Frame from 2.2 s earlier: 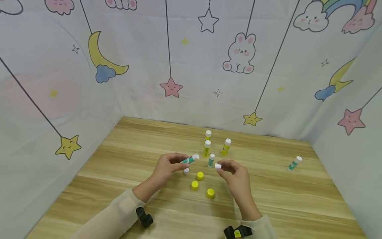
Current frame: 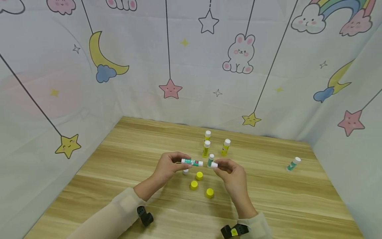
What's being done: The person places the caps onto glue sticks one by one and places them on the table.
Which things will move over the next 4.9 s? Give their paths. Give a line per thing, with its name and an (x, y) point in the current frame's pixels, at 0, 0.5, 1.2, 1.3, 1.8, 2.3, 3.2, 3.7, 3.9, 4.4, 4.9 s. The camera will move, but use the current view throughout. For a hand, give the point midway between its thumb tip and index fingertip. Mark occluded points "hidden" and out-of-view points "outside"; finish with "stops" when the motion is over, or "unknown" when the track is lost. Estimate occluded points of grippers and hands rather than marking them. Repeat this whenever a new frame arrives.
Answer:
teal glue stick: (192, 162) (193, 162) (194, 163) (194, 163) (195, 163) (197, 162) (197, 161) (198, 162) (199, 162) (209, 159) (238, 154)
white glue stick cap: (214, 165) (212, 166) (209, 166) (208, 166) (208, 166) (208, 163) (207, 161) (208, 162) (209, 162) (219, 158) (248, 153)
right hand: (211, 163) (209, 165) (206, 165) (205, 164) (205, 165) (205, 162) (204, 160) (204, 160) (205, 160) (216, 156) (243, 150)

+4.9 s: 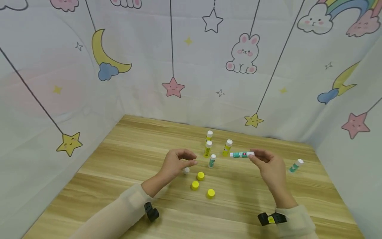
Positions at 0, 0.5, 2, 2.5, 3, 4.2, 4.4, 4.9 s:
teal glue stick: (241, 155) (264, 159) (289, 167) stops
white glue stick cap: (251, 154) (272, 156) (295, 161) stops
left hand: (193, 159) (194, 158) (193, 157) (195, 157) (203, 158) (210, 161) stops
right hand: (245, 151) (264, 152) (286, 158) (284, 156) (269, 160) (242, 163) (240, 164) (238, 165)

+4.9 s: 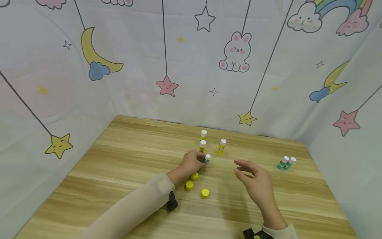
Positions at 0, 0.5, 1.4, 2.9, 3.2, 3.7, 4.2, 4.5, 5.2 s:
teal glue stick: (207, 160) (208, 159) (203, 155) (181, 159) (178, 160) (174, 161) (172, 160) (172, 160) (167, 159)
left hand: (205, 161) (205, 161) (202, 157) (180, 161) (177, 162) (174, 163) (172, 162) (171, 162) (166, 162)
right hand: (231, 165) (229, 165) (225, 165) (217, 159) (214, 158) (201, 159) (184, 164) (180, 166) (175, 171)

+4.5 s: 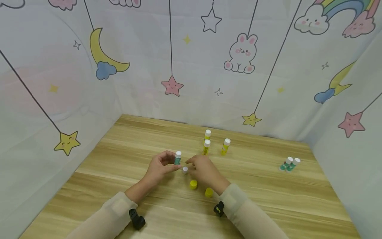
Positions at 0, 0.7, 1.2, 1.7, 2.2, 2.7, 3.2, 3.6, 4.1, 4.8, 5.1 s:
teal glue stick: (177, 159) (172, 158) (173, 158) (175, 158) (178, 158) (181, 158) (185, 160) (187, 161) (188, 161) stops
white glue stick cap: (185, 170) (186, 171) (186, 170) (190, 166) (199, 164) (207, 163) (210, 163) (211, 162) (211, 163) (208, 164) (207, 164)
left hand: (176, 161) (171, 160) (172, 160) (174, 160) (176, 160) (177, 161) (180, 161) (182, 161) stops
right hand: (184, 165) (180, 170) (181, 169) (186, 165) (195, 163) (204, 161) (207, 161) (208, 161) (207, 162) (205, 163) (204, 163)

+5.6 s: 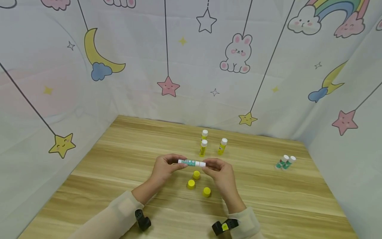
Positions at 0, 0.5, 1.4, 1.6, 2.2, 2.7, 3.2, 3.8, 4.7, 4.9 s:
teal glue stick: (189, 163) (191, 163) (193, 163) (193, 163) (192, 164) (194, 164) (205, 162) (234, 163) (270, 158) (272, 160)
white glue stick cap: (203, 164) (202, 164) (202, 164) (203, 164) (202, 165) (204, 164) (215, 162) (241, 160) (275, 154) (276, 155)
right hand: (199, 163) (199, 163) (199, 163) (199, 163) (199, 164) (200, 162) (211, 160) (237, 157) (266, 153) (269, 153)

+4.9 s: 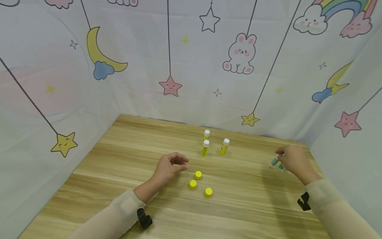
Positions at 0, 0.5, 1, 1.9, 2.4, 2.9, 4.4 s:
left hand: (186, 163) (185, 163) (187, 161) (190, 155) (190, 151) (193, 149) (201, 148)
right hand: (271, 154) (275, 156) (276, 155) (244, 165) (232, 166) (224, 168) (211, 174)

